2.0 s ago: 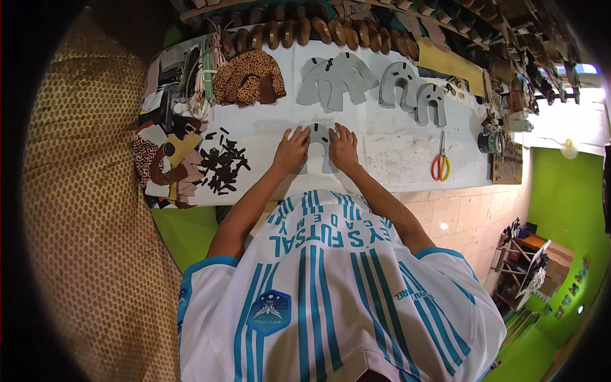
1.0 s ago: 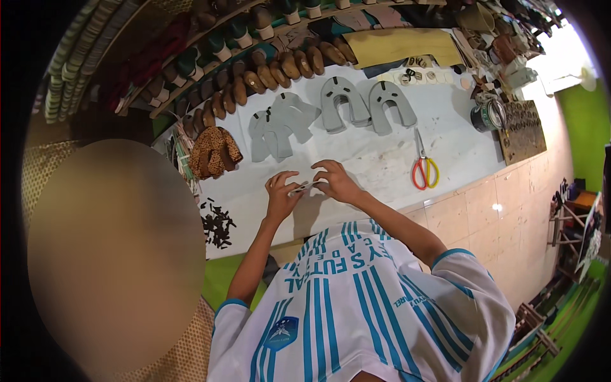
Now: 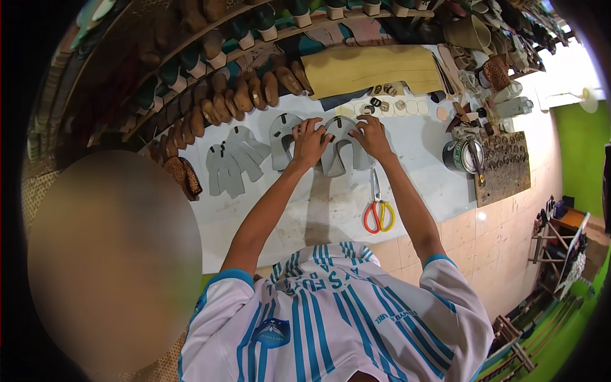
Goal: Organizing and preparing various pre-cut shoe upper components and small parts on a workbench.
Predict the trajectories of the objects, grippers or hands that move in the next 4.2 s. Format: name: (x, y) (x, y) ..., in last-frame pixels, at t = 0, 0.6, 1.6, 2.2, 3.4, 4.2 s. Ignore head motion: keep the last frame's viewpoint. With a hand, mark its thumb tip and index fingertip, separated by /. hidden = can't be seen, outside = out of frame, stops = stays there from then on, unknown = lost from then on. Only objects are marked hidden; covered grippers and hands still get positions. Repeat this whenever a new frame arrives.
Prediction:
gray U-shaped shoe upper: (222, 162) (222, 162) (226, 163) (216, 230) (225, 205) (225, 206)
left hand: (330, 138)/(324, 135) (337, 158)/(338, 139) (227, 167)/(222, 159) (220, 231)/(213, 222) (223, 210)/(219, 205) (238, 227)/(224, 211)
right hand: (351, 134)/(357, 130) (348, 147)/(345, 127) (245, 161)/(241, 150) (239, 229)/(238, 225) (241, 202)/(241, 194) (239, 228)/(236, 208)

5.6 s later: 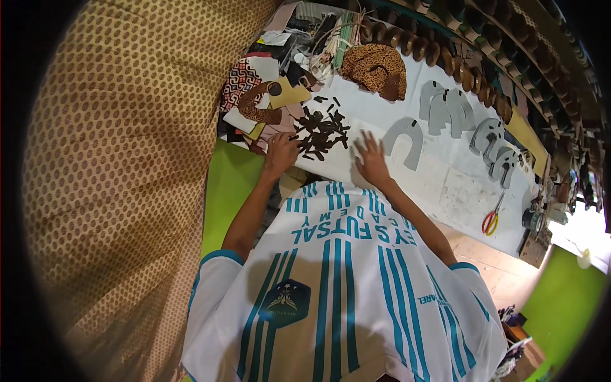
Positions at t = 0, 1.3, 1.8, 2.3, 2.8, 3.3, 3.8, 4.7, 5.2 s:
small black strip: (295, 138) (375, 149) (411, 139) stops
left hand: (297, 149)/(299, 143) (372, 149)/(370, 145) (404, 133)/(406, 131) (405, 136)/(408, 133) stops
right hand: (358, 157)/(359, 137) (378, 152)/(380, 152) (414, 144)/(415, 144) (412, 145)/(415, 144) (414, 144)/(415, 143) (414, 142)/(415, 141) stops

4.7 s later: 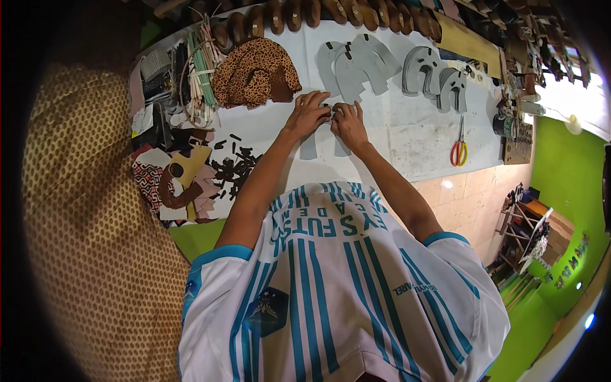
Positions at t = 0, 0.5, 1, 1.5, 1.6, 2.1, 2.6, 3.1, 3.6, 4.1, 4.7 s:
right hand: (335, 120)/(336, 115) (335, 118)/(336, 114) (333, 121)/(335, 117) (335, 122)/(337, 119) (335, 122)/(337, 119) (336, 119)/(337, 116) (334, 121)/(335, 118) (336, 121)/(337, 119) (336, 121)/(338, 118) (335, 119)/(337, 116) (347, 125)/(342, 114)

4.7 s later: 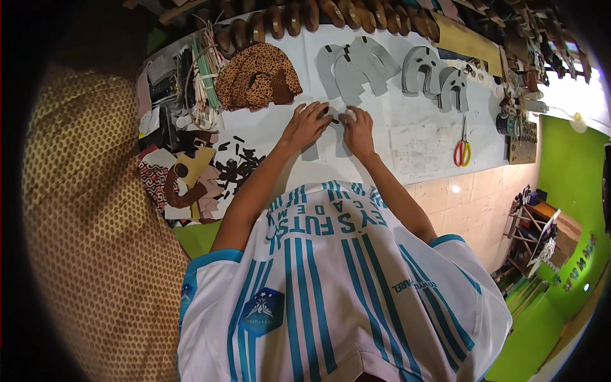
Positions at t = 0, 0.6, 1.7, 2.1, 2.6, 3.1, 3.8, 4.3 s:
small black strip: hidden hidden (229, 190) (268, 184) (289, 173) (290, 166) (303, 150) (306, 144)
left hand: (324, 129)/(330, 118) (324, 134)/(332, 118) (232, 188)/(229, 186) (263, 185)/(259, 182) (281, 178)/(278, 173) (287, 169)/(283, 165) (299, 154)/(297, 150) (302, 144)/(302, 142)
right hand: (348, 126)/(343, 115) (341, 132)/(335, 115) (289, 174)/(279, 163) (275, 185)/(274, 179) (296, 175)/(295, 171) (295, 170)/(296, 166) (306, 156)/(306, 152) (310, 151)/(308, 145)

